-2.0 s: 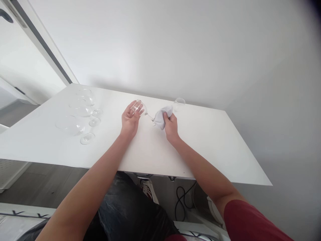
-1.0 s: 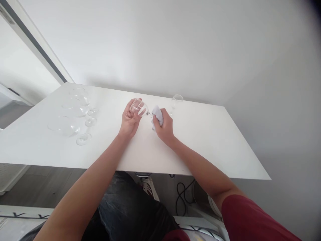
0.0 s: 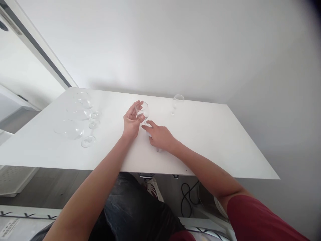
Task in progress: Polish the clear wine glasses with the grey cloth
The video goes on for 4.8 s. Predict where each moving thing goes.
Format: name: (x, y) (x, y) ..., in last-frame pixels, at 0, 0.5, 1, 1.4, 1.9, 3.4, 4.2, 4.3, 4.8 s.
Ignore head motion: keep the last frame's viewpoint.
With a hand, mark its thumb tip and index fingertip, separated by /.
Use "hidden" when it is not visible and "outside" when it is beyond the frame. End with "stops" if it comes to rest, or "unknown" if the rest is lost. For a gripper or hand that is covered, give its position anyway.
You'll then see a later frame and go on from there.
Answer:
grey cloth: (156, 143) (156, 145) (157, 145) (163, 150) (185, 139) (147, 126) (148, 126) (148, 126) (152, 122)
clear wine glass: (143, 114) (146, 113) (148, 114) (155, 115) (196, 109) (195, 106) stops
clear wine glass: (75, 131) (75, 131) (75, 131) (75, 131) (75, 131) (75, 131) (75, 131) (74, 134) (132, 119)
left hand: (145, 116)/(139, 102) (148, 118)/(142, 102) (150, 119)/(144, 103) (153, 122)/(146, 100) (150, 116)/(153, 110) (137, 110)/(132, 112) (55, 146)/(67, 142) (51, 141)/(72, 133) (133, 115)/(130, 110)
right hand: (152, 137)/(143, 127) (152, 138)/(144, 128) (152, 138)/(146, 129) (157, 140)/(151, 127) (183, 132)/(180, 128) (151, 120)/(150, 118) (152, 117)/(151, 116) (152, 118)/(151, 116) (156, 117)/(156, 113)

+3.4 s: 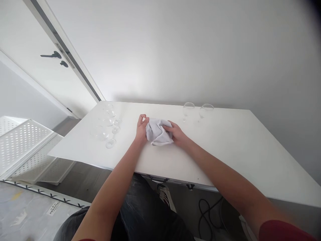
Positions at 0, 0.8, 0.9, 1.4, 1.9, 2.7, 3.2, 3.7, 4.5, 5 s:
grey cloth: (159, 132) (160, 132) (159, 132) (163, 128) (158, 131) (163, 128) (160, 129) (161, 129) (160, 128) (178, 122)
clear wine glass: (104, 135) (104, 135) (103, 137) (146, 125) (150, 127) (153, 128) (152, 128) (153, 128) (152, 127) (168, 122)
left hand: (150, 117)/(146, 120) (91, 145)/(97, 142) (89, 141)/(101, 136) (147, 122)/(144, 118) (156, 131)/(154, 122) (155, 131)/(152, 122) (154, 130)/(152, 122) (156, 130)/(153, 123) (155, 130)/(153, 122) (149, 126)/(150, 121)
right hand: (162, 127)/(162, 124) (164, 124)/(162, 123) (163, 125)/(162, 123) (166, 123)/(167, 120) (158, 141)/(157, 117) (166, 135)/(160, 117) (162, 137)/(156, 120) (162, 137)/(157, 118) (162, 137)/(157, 119) (170, 121)/(173, 117)

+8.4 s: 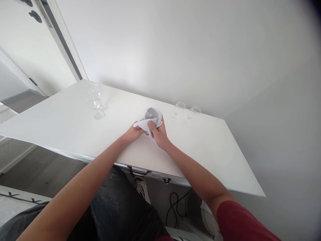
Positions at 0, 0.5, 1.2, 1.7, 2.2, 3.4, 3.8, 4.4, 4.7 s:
grey cloth: (149, 122) (152, 123) (148, 135) (149, 134) (147, 130) (158, 123) (161, 127) (158, 126) (160, 123)
clear wine glass: (151, 119) (155, 117) (144, 120) (143, 119) (144, 119) (156, 123) (158, 128) (156, 127) (157, 125)
left hand: (150, 130)/(148, 133) (145, 120)/(144, 119) (136, 112)/(145, 110) (137, 113)/(144, 110) (139, 114)/(144, 109) (151, 127)/(152, 112) (155, 135)/(159, 132) (154, 136)/(148, 139) (155, 135)/(149, 139)
right hand: (150, 121)/(152, 116) (153, 118)/(153, 117) (147, 124)/(145, 129) (146, 124)/(146, 127) (143, 127)/(147, 126) (159, 116)/(162, 112) (171, 111)/(165, 112) (153, 125)/(156, 118) (166, 113)/(161, 115)

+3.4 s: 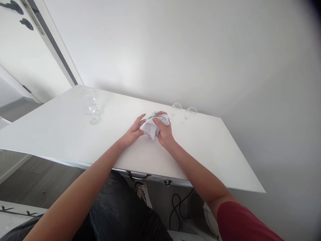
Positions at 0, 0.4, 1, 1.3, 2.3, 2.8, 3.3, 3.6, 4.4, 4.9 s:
grey cloth: (154, 125) (157, 129) (153, 128) (156, 125) (156, 126) (154, 126) (155, 127) (152, 125) (143, 135) (154, 128)
clear wine glass: (152, 126) (155, 131) (153, 130) (153, 128) (153, 128) (153, 125) (152, 129) (152, 126) (140, 122) (129, 120)
left hand: (147, 130)/(148, 115) (152, 138)/(156, 134) (151, 138)/(145, 142) (152, 138)/(147, 142) (151, 138)/(146, 143) (146, 140)/(143, 144) (149, 139)/(145, 143) (151, 136)/(147, 140) (139, 119)/(146, 117) (122, 110)/(134, 113)
right hand: (155, 119)/(157, 114) (167, 113)/(161, 113) (149, 128)/(152, 121) (161, 116)/(157, 117) (152, 123)/(155, 116) (147, 128)/(158, 115) (150, 123)/(152, 120) (154, 119)/(150, 119) (143, 127)/(141, 127) (156, 120)/(157, 113)

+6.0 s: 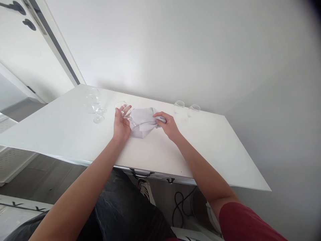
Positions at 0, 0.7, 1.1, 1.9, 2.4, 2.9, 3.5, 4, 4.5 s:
grey cloth: (143, 122) (146, 126) (145, 127) (146, 129) (146, 141) (148, 124) (150, 130) (154, 134) (149, 136)
clear wine glass: (125, 113) (119, 113) (119, 113) (137, 115) (142, 119) (137, 115) (140, 116) (140, 118) (143, 119)
left hand: (115, 107)/(126, 106) (109, 107)/(119, 106) (108, 108)/(118, 108) (136, 114)/(140, 108) (135, 118)/(144, 112) (136, 117)/(132, 106) (142, 123)/(141, 110) (143, 123)/(141, 110) (144, 121)/(141, 109)
right hand: (158, 121)/(153, 118) (161, 118)/(156, 115) (160, 122)/(153, 126) (154, 116)/(150, 126) (144, 129)/(142, 132) (156, 115)/(155, 117) (150, 122)/(151, 124) (152, 125)/(156, 129) (151, 140)/(142, 130)

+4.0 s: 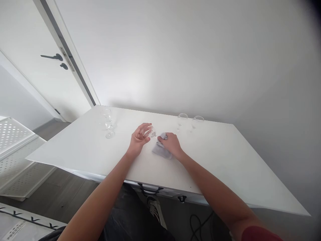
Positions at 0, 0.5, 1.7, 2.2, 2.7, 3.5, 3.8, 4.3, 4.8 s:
grey cloth: (161, 147) (157, 149) (194, 152) (196, 156) (164, 153) (142, 132) (142, 135) (141, 136) (139, 137)
clear wine glass: (148, 133) (150, 133) (195, 135) stops
clear wine glass: (106, 126) (106, 126) (106, 126) (106, 126) (107, 128) (123, 129) (129, 133) (132, 135) (131, 136)
left hand: (151, 137)/(149, 125) (152, 135)/(149, 124) (156, 141)/(143, 147) (117, 144)/(112, 157) (93, 132)/(102, 128) (128, 133)/(121, 125) (134, 136)/(128, 127) (135, 140)/(131, 131) (133, 136)/(132, 133)
right hand: (160, 138)/(163, 142) (159, 153)/(150, 144) (197, 155)/(189, 144) (199, 159)/(192, 151) (162, 152)/(158, 147) (150, 129)/(147, 125) (143, 135)/(143, 130) (139, 141)/(138, 127) (138, 143)/(136, 128)

